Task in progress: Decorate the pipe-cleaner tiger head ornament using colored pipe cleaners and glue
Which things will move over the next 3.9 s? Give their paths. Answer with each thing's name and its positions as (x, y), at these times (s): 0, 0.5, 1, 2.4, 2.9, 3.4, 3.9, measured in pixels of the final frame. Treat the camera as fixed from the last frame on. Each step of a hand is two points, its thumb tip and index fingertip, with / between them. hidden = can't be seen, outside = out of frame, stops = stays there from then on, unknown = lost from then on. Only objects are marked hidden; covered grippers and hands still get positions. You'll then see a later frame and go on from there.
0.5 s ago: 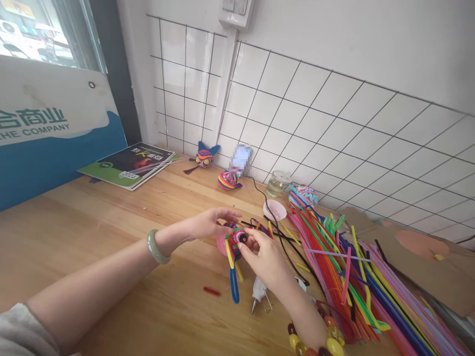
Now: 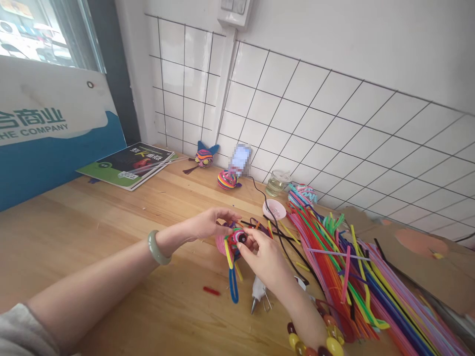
left hand: (234, 233)/(240, 221) (234, 233)/(240, 221) (234, 234)/(240, 220) (226, 242)/(242, 225) (231, 239)/(243, 222) (212, 257)/(235, 220) (227, 251)/(237, 211)

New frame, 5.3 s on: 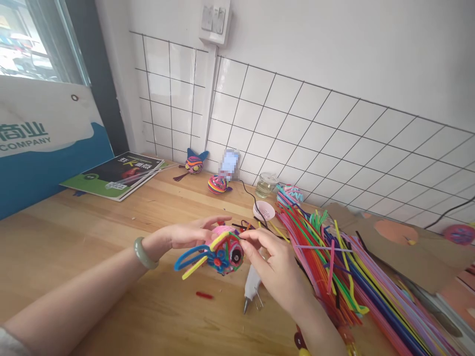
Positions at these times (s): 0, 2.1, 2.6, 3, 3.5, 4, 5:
multicolored pipe-cleaner tiger head ornament: (225, 251) (209, 276) (212, 271) (215, 267) (240, 231) (217, 218) (202, 196)
right hand: (245, 242)/(238, 241) (233, 266)/(231, 274) (263, 240)/(260, 244) (224, 290)/(227, 234) (243, 239)/(238, 224) (265, 222)/(258, 216) (214, 219)/(215, 215)

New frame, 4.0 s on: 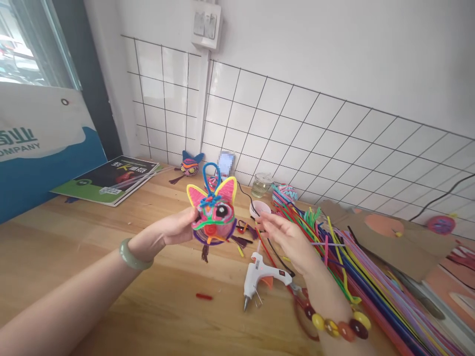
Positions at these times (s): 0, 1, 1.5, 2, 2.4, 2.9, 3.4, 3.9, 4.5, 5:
multicolored pipe-cleaner tiger head ornament: (215, 219) (200, 198) (205, 204) (213, 223) (214, 229) (219, 240) (219, 238) (219, 237) (221, 225) (221, 214)
red disc with pearl and dark tassel: hidden (221, 220) (253, 199) (249, 226) (252, 226) (250, 223) (248, 225) (252, 222) (256, 220) (220, 245)
left hand: (196, 212)/(223, 216) (188, 189)/(207, 195) (193, 194)/(211, 198) (196, 221)/(224, 213) (191, 233)/(225, 227) (194, 245)/(237, 235) (195, 242)/(237, 228) (194, 240)/(236, 226) (204, 230)/(231, 222) (226, 217)/(231, 214)
right hand: (262, 221)/(255, 215) (212, 221)/(213, 216) (249, 203)/(250, 198) (244, 231)/(250, 216) (252, 228)/(250, 224) (251, 228)/(250, 217) (248, 231)/(243, 216) (250, 226)/(245, 212) (257, 223)/(258, 211) (222, 246)/(219, 236)

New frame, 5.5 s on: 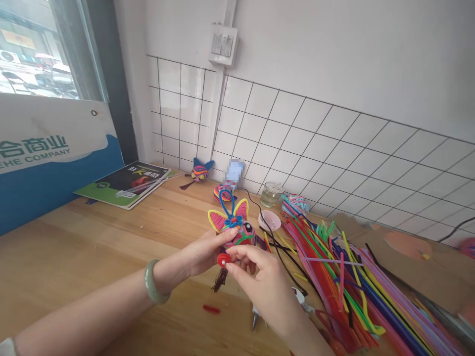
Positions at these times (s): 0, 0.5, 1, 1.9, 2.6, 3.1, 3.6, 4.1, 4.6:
multicolored pipe-cleaner tiger head ornament: (235, 233) (231, 230) (240, 247) (285, 231) (278, 237) (286, 241) (283, 239) (282, 239) (278, 242)
red disc with pearl and dark tassel: (223, 260) (213, 275) outside outside outside (250, 226) (259, 229) (257, 230) (252, 228)
left hand: (240, 230)/(246, 240) (226, 216)/(239, 229) (238, 246)/(252, 234) outside outside (251, 223)/(250, 215) (263, 227)/(260, 220) (265, 237)/(266, 226) (261, 231)/(258, 226)
right hand: (229, 262)/(223, 256) (219, 277)/(211, 269) (257, 235)/(249, 221) (302, 216)/(287, 212) (292, 221)/(279, 219) (305, 228)/(288, 221) (292, 231)/(285, 218) (295, 230)/(284, 219) (289, 234)/(279, 219)

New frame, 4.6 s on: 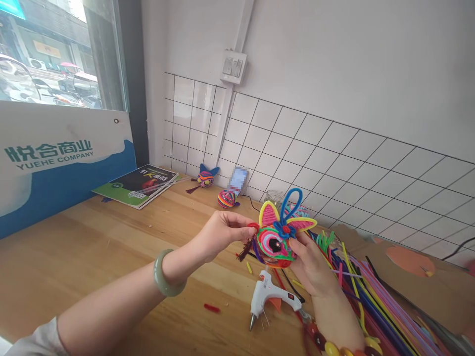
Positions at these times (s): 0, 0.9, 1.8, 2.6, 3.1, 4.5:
left hand: (261, 232)/(259, 228) (261, 237)/(259, 233) (260, 242)/(259, 232) (259, 237)/(256, 232) (259, 237)/(256, 233) (256, 230)/(248, 230)
right hand: (287, 237)/(278, 224) (282, 237)/(275, 226) (280, 236)/(274, 227) (279, 236)/(273, 228) stops

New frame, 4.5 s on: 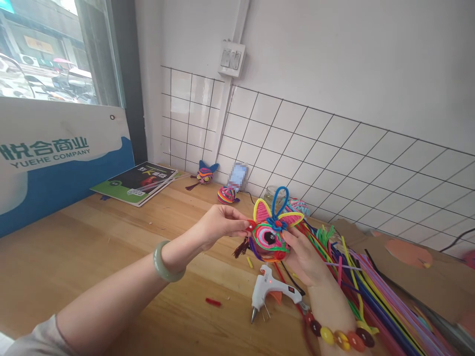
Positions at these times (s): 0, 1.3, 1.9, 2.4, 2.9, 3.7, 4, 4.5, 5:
red disc with pearl and dark tassel: (250, 226) (250, 222) (250, 223) (250, 223) (250, 223) (251, 224) (250, 223) (250, 224) (244, 213)
left hand: (256, 225)/(249, 225) (255, 222)/(246, 221) (254, 222)/(246, 222) (255, 222)/(247, 222) (255, 222)/(247, 222) (255, 223)/(249, 223) (256, 222)/(250, 222) (255, 222)/(248, 222) (250, 213)/(242, 215)
right hand: (279, 230)/(273, 226) (293, 222)/(275, 222) (287, 222)/(278, 219) (288, 223)/(278, 215) (287, 223)/(279, 214) (287, 220)/(278, 218) (287, 220)/(277, 217) (290, 224)/(273, 215) (280, 229)/(274, 217)

